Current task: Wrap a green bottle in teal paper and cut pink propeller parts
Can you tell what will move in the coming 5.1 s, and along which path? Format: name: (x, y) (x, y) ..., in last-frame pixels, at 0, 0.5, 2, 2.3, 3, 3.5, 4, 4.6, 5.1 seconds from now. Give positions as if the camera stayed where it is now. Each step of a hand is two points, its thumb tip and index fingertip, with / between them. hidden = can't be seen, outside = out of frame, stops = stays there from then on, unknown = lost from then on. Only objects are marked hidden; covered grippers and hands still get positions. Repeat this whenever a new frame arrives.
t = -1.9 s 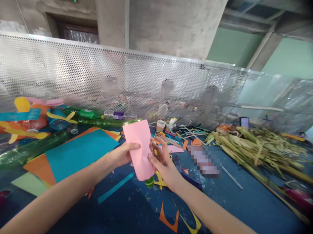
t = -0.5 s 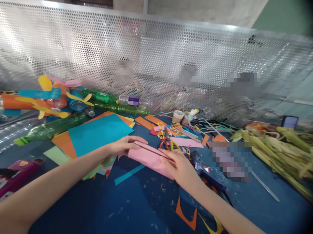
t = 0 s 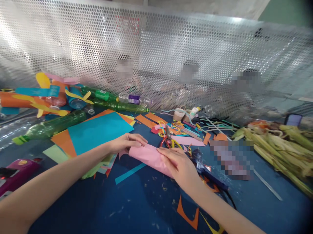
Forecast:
left hand: (141, 146)/(146, 146) (139, 154)/(143, 150) (143, 155)/(143, 150) (144, 155)/(146, 151) (145, 151)/(146, 150) (146, 151)/(146, 150) (144, 148)/(144, 148) (143, 152)/(145, 151) (143, 155)/(147, 154)
right hand: (165, 156)/(157, 150) (163, 162)/(156, 154) (166, 156)/(168, 162) (166, 157)/(167, 160) (171, 152)/(169, 152) (173, 158)/(171, 149) (173, 156)/(169, 151) (173, 157)/(166, 155) (174, 162)/(161, 161)

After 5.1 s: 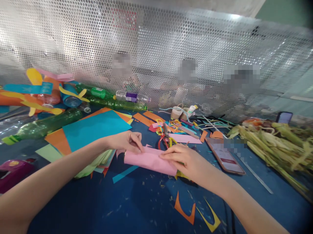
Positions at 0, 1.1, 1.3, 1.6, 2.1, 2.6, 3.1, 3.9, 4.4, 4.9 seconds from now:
pink paper sheet: (150, 161) (149, 161) (149, 161) (150, 160) (154, 162) (159, 166) (161, 164) (151, 165) (147, 178) (146, 133)
small green plastic bottle: hidden hidden hidden hidden hidden hidden (157, 159) (153, 154) (151, 156) (148, 147)
left hand: (140, 154)/(145, 152) (137, 156)/(139, 154) (137, 154)/(139, 153) (137, 151)/(139, 151) (149, 158)/(151, 150) (154, 159)/(156, 161) (156, 159)/(156, 160) (141, 159)/(151, 138) (141, 146)/(146, 137) (135, 124)/(136, 126)
right hand: (171, 160)/(159, 159) (165, 160)/(160, 160) (163, 161)/(162, 157) (164, 156)/(161, 154) (163, 155)/(161, 156) (167, 162)/(161, 154) (172, 165)/(169, 156) (169, 180)/(161, 145) (168, 173)/(160, 146) (163, 157)/(162, 141)

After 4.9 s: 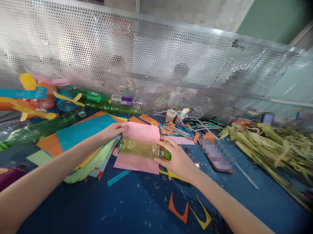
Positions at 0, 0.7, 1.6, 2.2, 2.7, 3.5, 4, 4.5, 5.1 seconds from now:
pink paper sheet: (141, 135) (114, 106) (153, 154) (142, 164) (143, 166) (145, 159) (142, 163) (141, 161) (143, 162)
small green plastic bottle: (143, 150) (137, 149) (140, 136) (142, 128) stops
left hand: (130, 127)/(131, 129) (96, 108)/(96, 109) (136, 133)/(138, 134) (137, 140)/(137, 139) (137, 139)/(136, 134) (133, 135)/(136, 135) (133, 133)/(135, 134) (132, 132)/(134, 134) (135, 137)/(137, 134)
right hand: (157, 159)/(156, 143) (154, 166)/(147, 147) unknown

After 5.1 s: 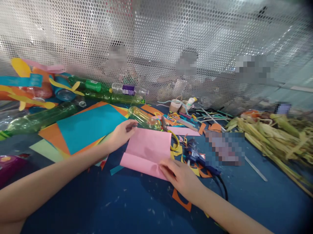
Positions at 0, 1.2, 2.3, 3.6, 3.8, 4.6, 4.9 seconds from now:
pink paper sheet: (147, 153) (147, 153) (149, 151) (174, 120) (172, 120) (180, 121) (180, 121)
teal paper sheet: (90, 126) (90, 126) (90, 126) (81, 121) (90, 128) (139, 166) (152, 147)
left hand: (138, 127)/(139, 124) (129, 171)/(134, 170) (134, 166)/(143, 161) (119, 118)/(115, 110) unknown
right hand: (163, 168)/(158, 167) (164, 176)/(159, 175) (157, 183)/(158, 169) (185, 119)/(186, 117) (184, 119)/(188, 112) (166, 140)/(161, 135) (175, 131)/(175, 123)

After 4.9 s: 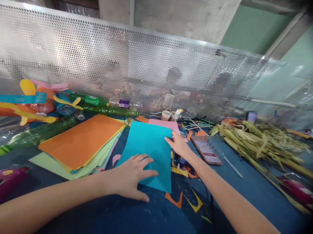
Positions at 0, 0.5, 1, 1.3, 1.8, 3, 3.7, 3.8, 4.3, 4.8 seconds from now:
teal paper sheet: (147, 153) (144, 149) (146, 149) (147, 146) (146, 145) (136, 153) (144, 142) (144, 142) (148, 136) (145, 146)
left hand: (149, 202)/(159, 174) (154, 182)/(154, 170) (130, 176)/(131, 178) (128, 165)/(127, 170) (128, 162)/(128, 162) (129, 134)/(123, 123) (127, 131)/(127, 129) (126, 130)/(127, 128) (126, 133)/(129, 128) unknown
right hand: (166, 138)/(165, 132) (155, 176)/(157, 168) (160, 180)/(159, 180) (160, 170)/(161, 174) (160, 167)/(162, 166) (155, 183)/(146, 181) (171, 147)/(168, 148) (169, 149)/(167, 148) (169, 150)/(169, 142) (160, 168)/(157, 169)

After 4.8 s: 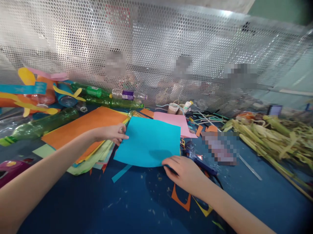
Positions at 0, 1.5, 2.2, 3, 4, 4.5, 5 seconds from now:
teal paper sheet: (150, 142) (147, 151) (147, 151) stops
right hand: (166, 166)/(162, 167) (165, 167)/(168, 167) (164, 164)/(168, 164) (163, 163)/(169, 164) (164, 164)/(168, 164) (163, 162)/(167, 163) (164, 180)/(157, 174)

